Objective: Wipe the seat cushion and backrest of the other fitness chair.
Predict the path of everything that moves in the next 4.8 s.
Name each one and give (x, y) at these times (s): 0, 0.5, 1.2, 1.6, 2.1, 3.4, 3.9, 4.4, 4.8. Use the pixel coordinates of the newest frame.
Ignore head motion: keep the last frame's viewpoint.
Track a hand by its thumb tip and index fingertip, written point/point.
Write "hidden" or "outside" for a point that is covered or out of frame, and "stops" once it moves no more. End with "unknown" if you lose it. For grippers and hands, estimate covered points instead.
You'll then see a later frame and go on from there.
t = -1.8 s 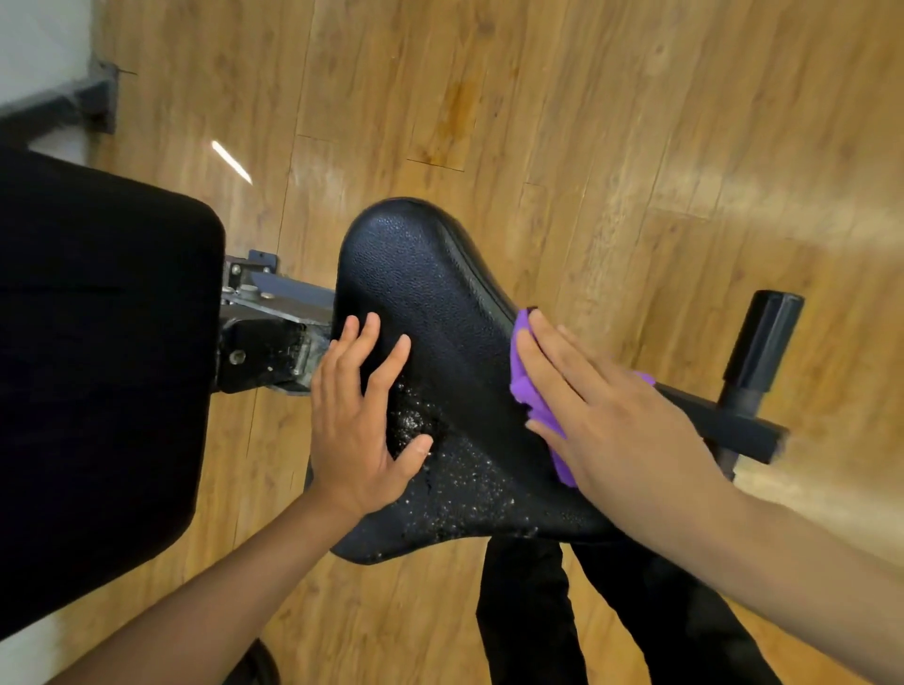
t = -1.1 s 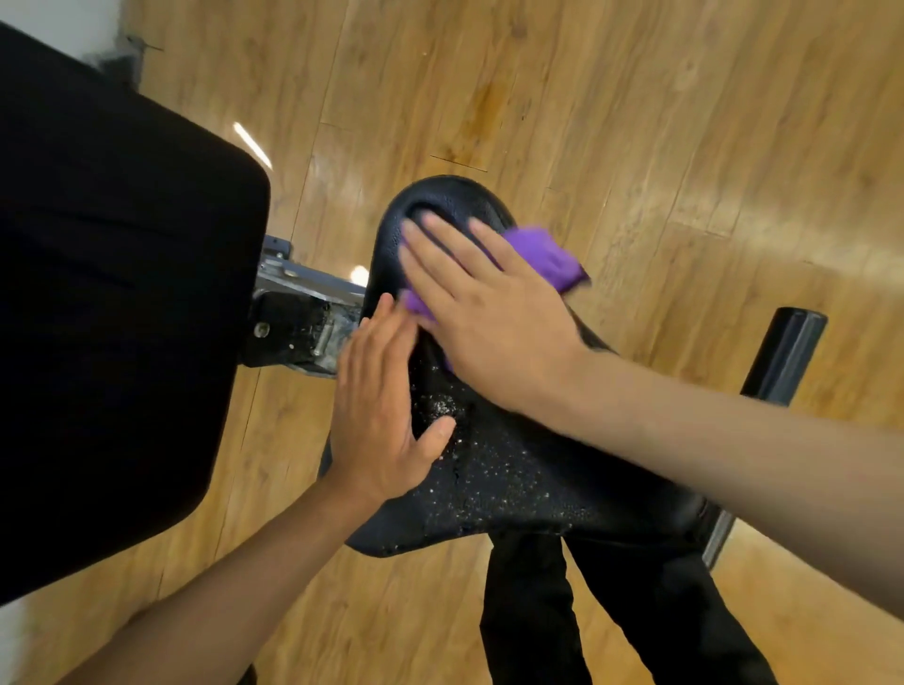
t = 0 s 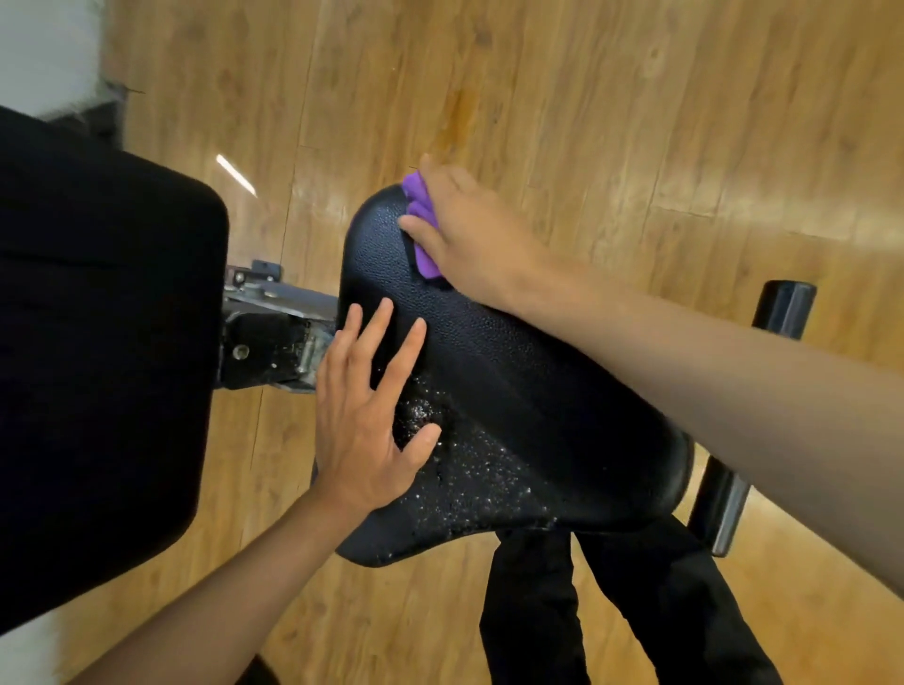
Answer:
purple cleaning cloth: (427, 229) (487, 296) (659, 464) (636, 466) (629, 430) (621, 477) (612, 512) (634, 494) (626, 499)
left hand: (443, 401)/(416, 315) (440, 395)/(410, 315) (455, 408)/(416, 316) (457, 416)/(415, 316) (426, 402)/(420, 317) (435, 449)/(433, 330) (442, 441)/(431, 327) (446, 445)/(435, 331) (418, 545)/(418, 463)
right hand: (408, 214)/(427, 156) (469, 286)/(491, 251) (629, 458)/(651, 406) (622, 461)/(667, 409) (629, 419)/(641, 378) (645, 479)/(654, 448) (619, 527)/(654, 480) (699, 534)/(692, 451) (646, 524)/(688, 464)

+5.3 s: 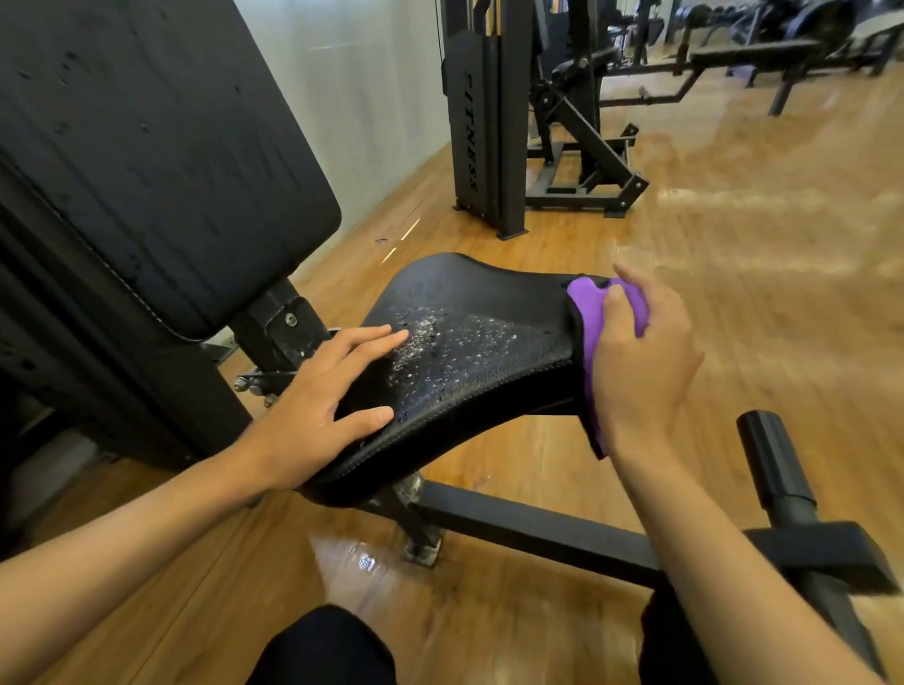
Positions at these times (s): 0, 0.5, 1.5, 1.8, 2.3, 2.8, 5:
purple cleaning cloth: (600, 339) (576, 368) (591, 355) (477, 407) (546, 375) (638, 352) hidden
left hand: (396, 400)/(405, 331) (394, 402)/(415, 346) (388, 400)/(415, 358) (384, 398)/(409, 374) (384, 404)/(414, 363) stops
right hand: (626, 287)/(625, 256) (542, 381)/(517, 341) (563, 387)/(491, 391) (499, 417)/(437, 407) (483, 417)/(421, 405) (574, 365)/(547, 338) unknown

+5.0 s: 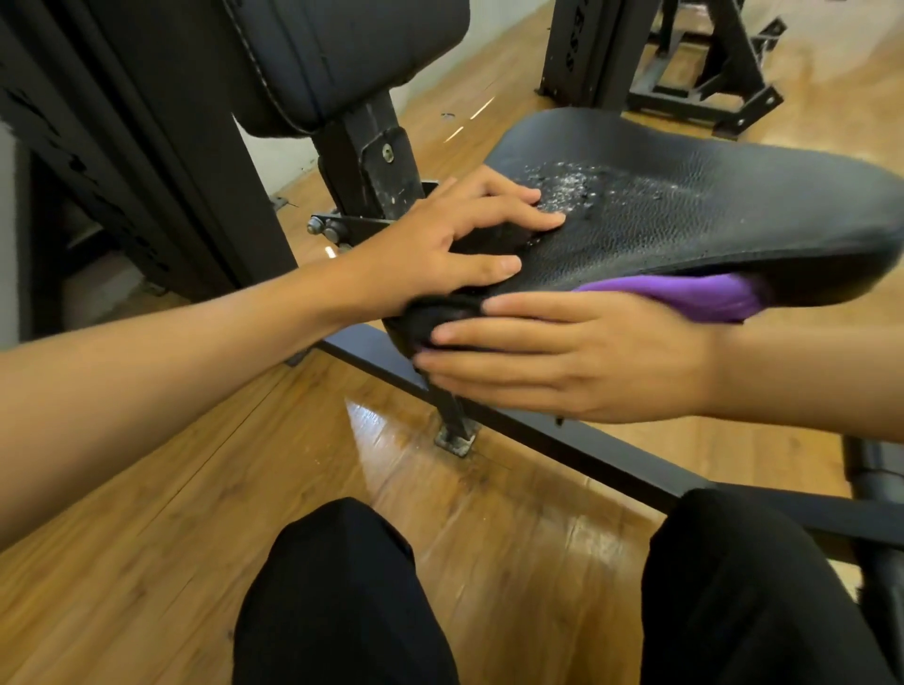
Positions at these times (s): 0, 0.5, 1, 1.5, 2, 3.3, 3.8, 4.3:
purple cleaning cloth: hidden hidden (833, 262) (764, 245) (767, 123) (806, 186) (732, 152) (637, 132)
left hand: (520, 260)/(549, 225) (518, 256)/(547, 224) (522, 260)/(555, 222) (518, 250)/(543, 227) outside outside outside outside

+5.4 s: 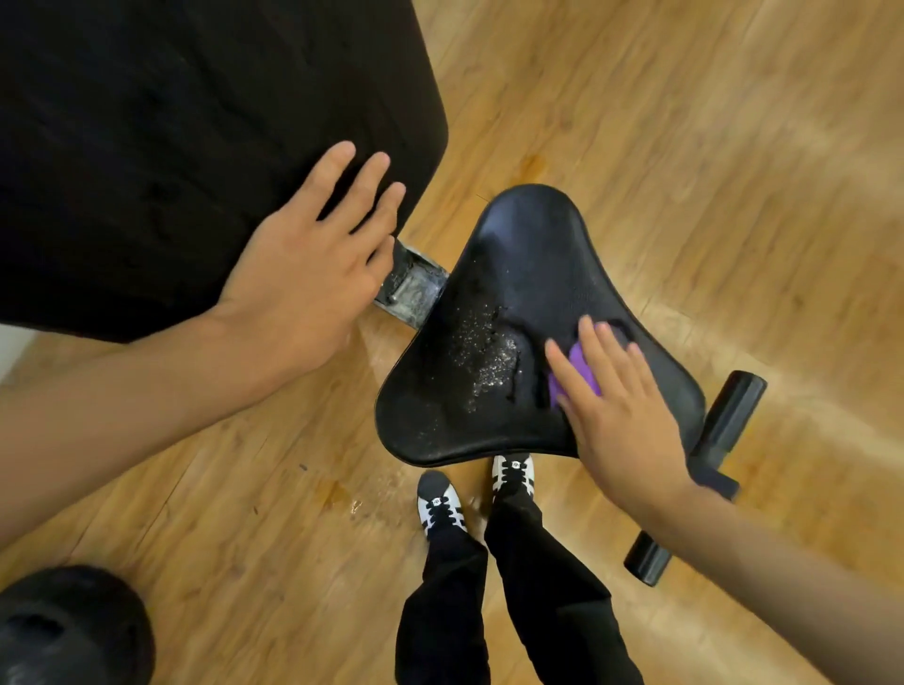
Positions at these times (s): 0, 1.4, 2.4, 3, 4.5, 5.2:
purple cleaning cloth: (576, 371) (533, 268) (561, 382) (412, 408) (465, 282) (498, 199)
right hand: (565, 390)/(558, 338) (524, 283)/(526, 238) (560, 416)/(512, 364) (416, 437)/(363, 403) (459, 299)/(445, 269) (496, 208)/(503, 195)

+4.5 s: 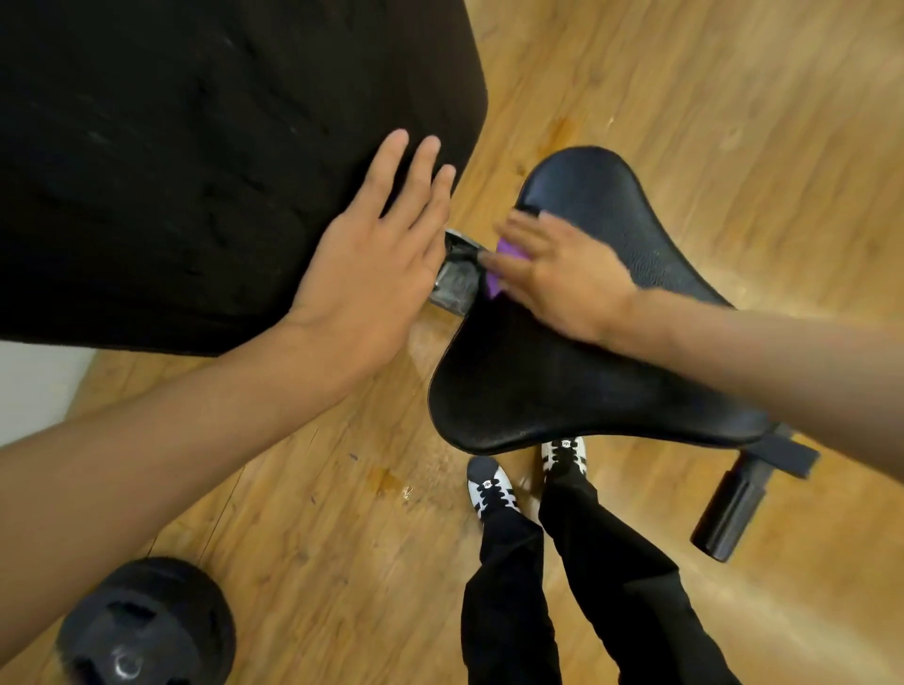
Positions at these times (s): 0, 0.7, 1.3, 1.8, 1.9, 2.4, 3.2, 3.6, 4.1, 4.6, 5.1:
purple cleaning cloth: (511, 263) (541, 170) (507, 211) (523, 208) (489, 282) (478, 287) (487, 245) (443, 346) (497, 356) (587, 360) (709, 373)
left hand: (432, 286)/(469, 197) (440, 291)/(465, 206) (445, 296)/(466, 207) (445, 300)/(463, 207) (444, 303)/(462, 211) (444, 298)/(461, 205) (444, 286)/(464, 201) (444, 286)/(464, 200) (438, 292)/(466, 202) (440, 295)/(465, 208) (443, 303)/(460, 218)
right hand: (507, 282)/(489, 251) (540, 180)/(545, 165) (511, 227)/(516, 223) (490, 238)/(513, 232) (435, 328)/(451, 314) (465, 319)/(465, 297) (482, 246)/(498, 240) (435, 362)/(441, 349) (523, 378)/(479, 351) (610, 382)/(566, 346) (713, 408)/(688, 349)

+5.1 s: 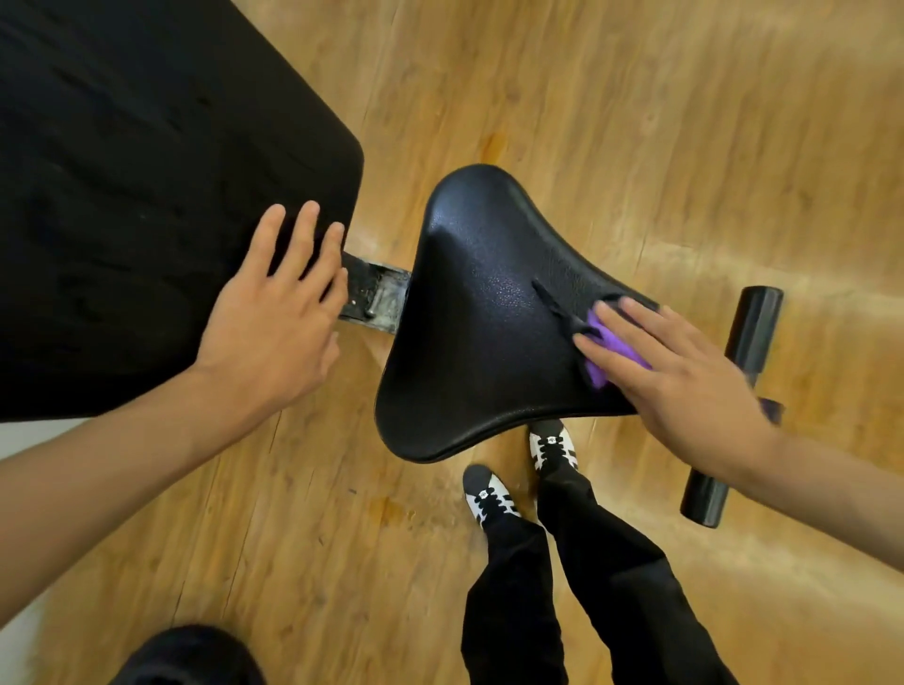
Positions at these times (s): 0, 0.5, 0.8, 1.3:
purple cleaning cloth: (613, 346) (564, 281) outside hidden
left hand: (351, 328)/(354, 251) (306, 294)/(290, 189) unknown
right hand: (626, 378)/(588, 328) (513, 309)/(559, 288) unknown

